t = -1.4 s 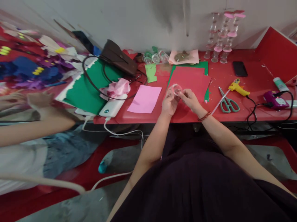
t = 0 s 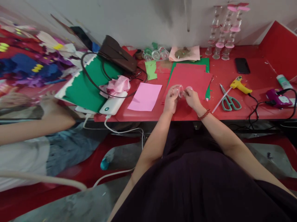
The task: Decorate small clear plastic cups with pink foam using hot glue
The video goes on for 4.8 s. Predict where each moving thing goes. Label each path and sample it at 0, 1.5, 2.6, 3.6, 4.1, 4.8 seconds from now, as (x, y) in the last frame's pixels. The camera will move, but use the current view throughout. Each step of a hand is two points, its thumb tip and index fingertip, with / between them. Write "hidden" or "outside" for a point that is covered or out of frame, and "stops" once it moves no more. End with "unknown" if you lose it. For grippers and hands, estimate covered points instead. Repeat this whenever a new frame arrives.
small clear plastic cup: (179, 91) (177, 92) (183, 92) (162, 93) (183, 90) (182, 89)
left hand: (179, 88)/(179, 87) (170, 86)/(176, 87) (178, 92)/(179, 88) (159, 90)/(158, 89) (180, 87)/(181, 85) (184, 93)/(182, 86)
right hand: (182, 92)/(186, 96) (180, 89)/(184, 95) (188, 83)/(189, 92) (165, 105)/(168, 107) (185, 85)/(185, 88) (187, 83)/(186, 87)

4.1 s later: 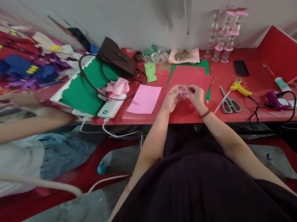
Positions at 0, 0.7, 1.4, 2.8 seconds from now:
left hand: (180, 89)/(181, 88) (184, 96)/(182, 88) (184, 97)/(181, 89) (181, 95)/(180, 87)

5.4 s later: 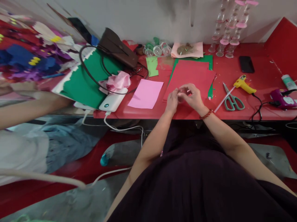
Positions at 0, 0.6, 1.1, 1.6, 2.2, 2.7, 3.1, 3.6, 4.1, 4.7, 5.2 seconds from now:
small clear plastic cup: (181, 96) (181, 96) (182, 89) (183, 92) (186, 93) (184, 96) stops
left hand: (176, 89)/(180, 92) (178, 92)/(180, 96) (175, 86)/(179, 85) (184, 92)/(183, 88) (184, 95)/(185, 88) (180, 93)/(185, 91) (184, 94)/(184, 93) (180, 93)/(183, 93) (151, 107)/(159, 100) (179, 99)/(179, 99) (178, 93)/(179, 98)
right hand: (178, 90)/(180, 92) (182, 88)/(182, 93) (182, 87)/(186, 89) (186, 91)/(182, 88) (186, 95)/(184, 94) (186, 96)/(184, 96) (186, 96)/(184, 96) (185, 97)/(183, 98) stops

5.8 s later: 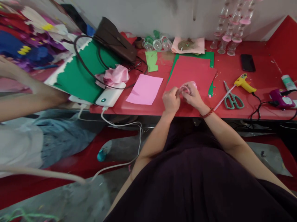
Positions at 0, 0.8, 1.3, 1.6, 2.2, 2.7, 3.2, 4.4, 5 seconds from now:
left hand: (178, 91)/(180, 95) (171, 86)/(176, 88) (149, 108)/(154, 107) (181, 93)/(181, 95) (176, 87)/(178, 91) (182, 92)/(181, 97) (183, 91)/(181, 94) (179, 91)/(182, 95) (179, 91)/(181, 95)
right hand: (179, 93)/(181, 88) (184, 94)/(184, 93) (182, 91)/(185, 91) (181, 88)/(184, 89) (184, 88)/(184, 91) (184, 90)/(184, 90) (185, 88)/(186, 89) (185, 90)/(185, 90) (185, 91)/(184, 90)

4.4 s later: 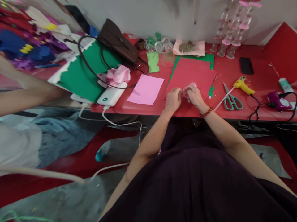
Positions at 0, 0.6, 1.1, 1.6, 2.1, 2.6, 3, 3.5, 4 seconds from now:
small clear plastic cup: (187, 92) (186, 92) (187, 92) (187, 92) (187, 92) (188, 92) (188, 90) (189, 90) (206, 87)
left hand: (180, 91)/(182, 95) (180, 92)/(182, 95) (182, 93)/(183, 96) (182, 92)/(182, 96) (175, 88)/(176, 91) (179, 98)/(180, 97) (165, 91)/(167, 81) (178, 93)/(178, 90) (175, 95)/(176, 90)
right hand: (186, 91)/(185, 90) (186, 92)/(185, 91) (186, 90)/(187, 90) (187, 91)/(186, 90) (186, 92)/(185, 91) (185, 88)/(187, 91) (186, 88)/(188, 89) (186, 86)/(187, 90) (208, 80)/(205, 81)

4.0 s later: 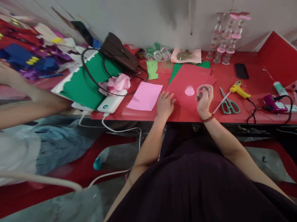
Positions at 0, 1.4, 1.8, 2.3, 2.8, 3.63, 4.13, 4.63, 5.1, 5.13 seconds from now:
small clear plastic cup: (203, 92) (197, 93) (193, 94) (180, 94) (184, 96) (180, 95) stops
left hand: (174, 100)/(174, 95) (144, 97)/(141, 86) (184, 103)/(181, 92) (186, 100)/(184, 90) (184, 97)/(187, 92) (177, 89)/(182, 87) (179, 91)/(182, 88) (180, 94)/(182, 90) stops
right hand: (204, 86)/(202, 86) (196, 88)/(197, 90) (193, 88)/(193, 91) (184, 92)/(182, 92) (184, 92)/(184, 94) (186, 89)/(187, 97) (183, 93)/(185, 98) (184, 94)/(185, 98) (184, 90)/(186, 96) (184, 89)/(186, 95)

